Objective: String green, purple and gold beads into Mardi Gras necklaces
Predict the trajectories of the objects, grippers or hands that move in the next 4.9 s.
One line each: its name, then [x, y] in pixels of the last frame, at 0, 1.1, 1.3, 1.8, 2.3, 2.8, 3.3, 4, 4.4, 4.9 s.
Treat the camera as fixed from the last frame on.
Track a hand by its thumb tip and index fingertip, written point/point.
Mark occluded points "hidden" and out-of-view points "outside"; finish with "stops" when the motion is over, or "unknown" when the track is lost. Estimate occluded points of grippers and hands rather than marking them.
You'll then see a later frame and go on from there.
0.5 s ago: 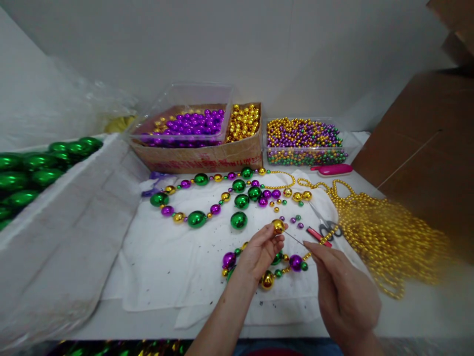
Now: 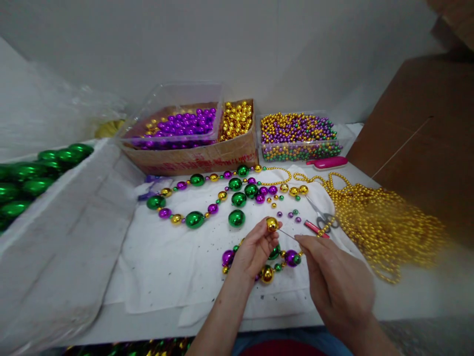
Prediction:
long beading needle: [287, 234] [286, 231] [282, 228] [279, 224] [278, 224] [272, 226] [283, 214] [289, 160] [379, 137] [373, 153]
medium gold bead: [272, 224] [267, 225] [264, 220] [261, 219] [262, 219] [264, 219] [274, 211] [297, 234] [300, 238] [298, 241]
partly strung bead necklace: [265, 263] [265, 263] [265, 263] [265, 263] [265, 263] [265, 263] [265, 263] [265, 263] [250, 258] [252, 255]
left hand: [267, 225]/[271, 221] [264, 224]/[267, 219] [261, 222]/[261, 213] [258, 220]/[257, 211] [257, 220]/[257, 210] [260, 219]/[260, 211] [265, 197]/[277, 198] [295, 200]/[297, 178] [314, 242]/[314, 242] [302, 242]/[301, 241]
right hand: [306, 252]/[297, 240] [309, 247]/[294, 232] [304, 246]/[289, 231] [296, 241]/[283, 226] [296, 242]/[285, 228] [284, 241]/[274, 228] [292, 221]/[282, 218] [310, 198]/[302, 200] [351, 201]/[343, 199] [422, 206]/[415, 210]

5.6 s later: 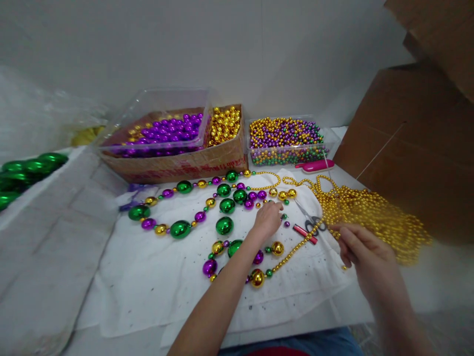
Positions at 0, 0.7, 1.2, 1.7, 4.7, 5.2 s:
long beading needle: [327, 170] [293, 223] [287, 233] [285, 236] hidden [246, 245]
small purple bead: [276, 212] [267, 206] [263, 208] [263, 209] [275, 246] [275, 246]
large green bead: [224, 225] [224, 225] [224, 225] [224, 225] [186, 235] [220, 236]
left hand: [280, 214]/[285, 212] [268, 203]/[273, 203] [262, 205]/[268, 205] [262, 206]/[268, 207] [171, 232]/[190, 224] [205, 231]/[223, 227]
right hand: [339, 229]/[332, 227] [313, 255]/[305, 247] [310, 263]/[303, 257] [309, 262]/[302, 260] unknown

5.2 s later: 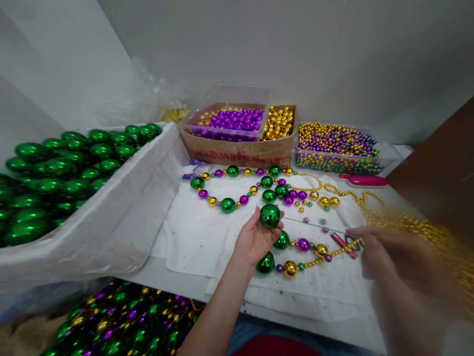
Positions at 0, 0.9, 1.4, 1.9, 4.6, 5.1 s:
long beading needle: [315, 224] [303, 233] [301, 232] hidden hidden hidden
large green bead: [270, 216] [269, 217] [268, 218] [270, 219] [363, 268] [363, 268]
right hand: [364, 240]/[362, 239] [331, 256]/[329, 260] [321, 252]/[318, 258] [294, 239]/[288, 243] unknown

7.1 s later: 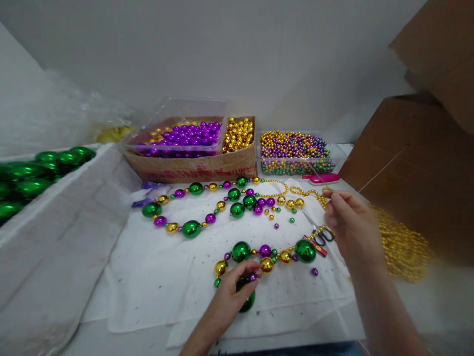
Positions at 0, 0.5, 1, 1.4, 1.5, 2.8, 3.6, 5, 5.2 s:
long beading needle: [315, 173] [330, 178] [319, 182] [318, 189] [335, 190] [300, 234] [272, 264] [285, 193] [280, 197]
large green bead: [305, 251] [312, 262] stops
partly strung bead necklace: [252, 269] [260, 281] stops
small gold bead: [271, 217] [271, 217] [271, 217] [271, 217] [271, 217] [267, 220] [245, 241] hidden hidden
left hand: [256, 281]/[261, 268] [261, 328]/[274, 330] [328, 309]/[334, 305] [312, 291]/[310, 295] [299, 280]/[295, 286] [266, 217]/[271, 218] [243, 244]/[242, 238] [291, 209]/[297, 210] [289, 209]/[294, 213]
right hand: [334, 195]/[329, 197] [350, 202]/[345, 203] [347, 216]/[342, 217] [350, 225]/[345, 223] [355, 229]/[351, 223] [332, 252]/[327, 247] [317, 306]/[302, 289] [303, 235]/[295, 226] [299, 241]/[293, 237]

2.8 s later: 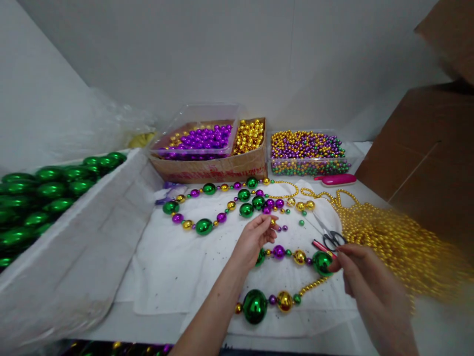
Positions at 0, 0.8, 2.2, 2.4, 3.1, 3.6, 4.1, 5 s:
long beading needle: [305, 237] [276, 266] [286, 197] [281, 200] [348, 195] [325, 231] [317, 238] [310, 249]
medium gold bead: [299, 257] [299, 257] [299, 257] [299, 257] [298, 256] [264, 253] [263, 260] [263, 260]
small purple bead: [308, 261] [308, 261] hidden hidden hidden [274, 253] [273, 264] [273, 264]
large green bead: [322, 263] [322, 263] [322, 263] [322, 263] [316, 247] [288, 254] [287, 272] [287, 272]
partly strung bead necklace: [267, 279] [267, 279] [267, 279] [267, 279] [267, 278] [249, 278] [248, 282] [248, 282]
small gold bead: [273, 222] [252, 239] hidden hidden hidden [301, 274] stops
left hand: [272, 218]/[277, 219] [248, 244]/[248, 238] [291, 213]/[297, 214] [290, 213]/[294, 217] [270, 264]/[273, 250] [232, 261]/[234, 256] [269, 231]/[271, 227] [267, 217]/[272, 216]
right hand: [337, 259]/[333, 252] [319, 313]/[304, 293] [304, 240]/[297, 230] [301, 245]/[296, 241] [380, 211]/[380, 216] [350, 251]/[352, 254] [336, 263]/[329, 260] [329, 268]/[326, 267]

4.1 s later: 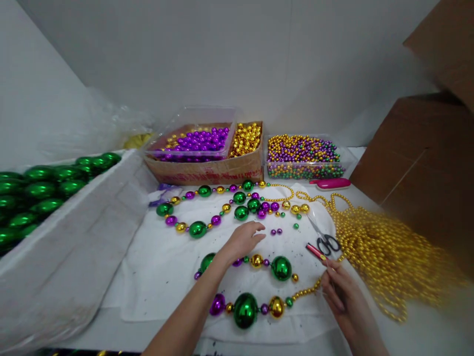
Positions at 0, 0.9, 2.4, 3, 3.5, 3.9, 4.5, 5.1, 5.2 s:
long beading needle: [311, 242] [304, 254] [317, 285] [278, 271] [274, 277] [274, 276] [277, 273] [277, 244] [285, 235]
medium purple bead: [261, 214] [262, 223] [306, 310] [247, 242] [244, 242] [245, 242] [253, 245] [279, 247] [296, 246]
left hand: [264, 235]/[266, 231] [262, 220]/[267, 219] [297, 299]/[307, 294] [241, 243]/[246, 239] [238, 243]/[242, 240] [239, 244]/[242, 240] [248, 248]/[250, 238] [269, 231]/[276, 232] [277, 223]/[286, 225]
right hand: [329, 268]/[323, 265] [322, 273]/[320, 272] [330, 285]/[326, 281] [309, 300]/[305, 288] [305, 313]/[297, 300] [304, 316]/[298, 304] [298, 303]/[294, 299] [295, 263]/[297, 259] [306, 253]/[303, 247]

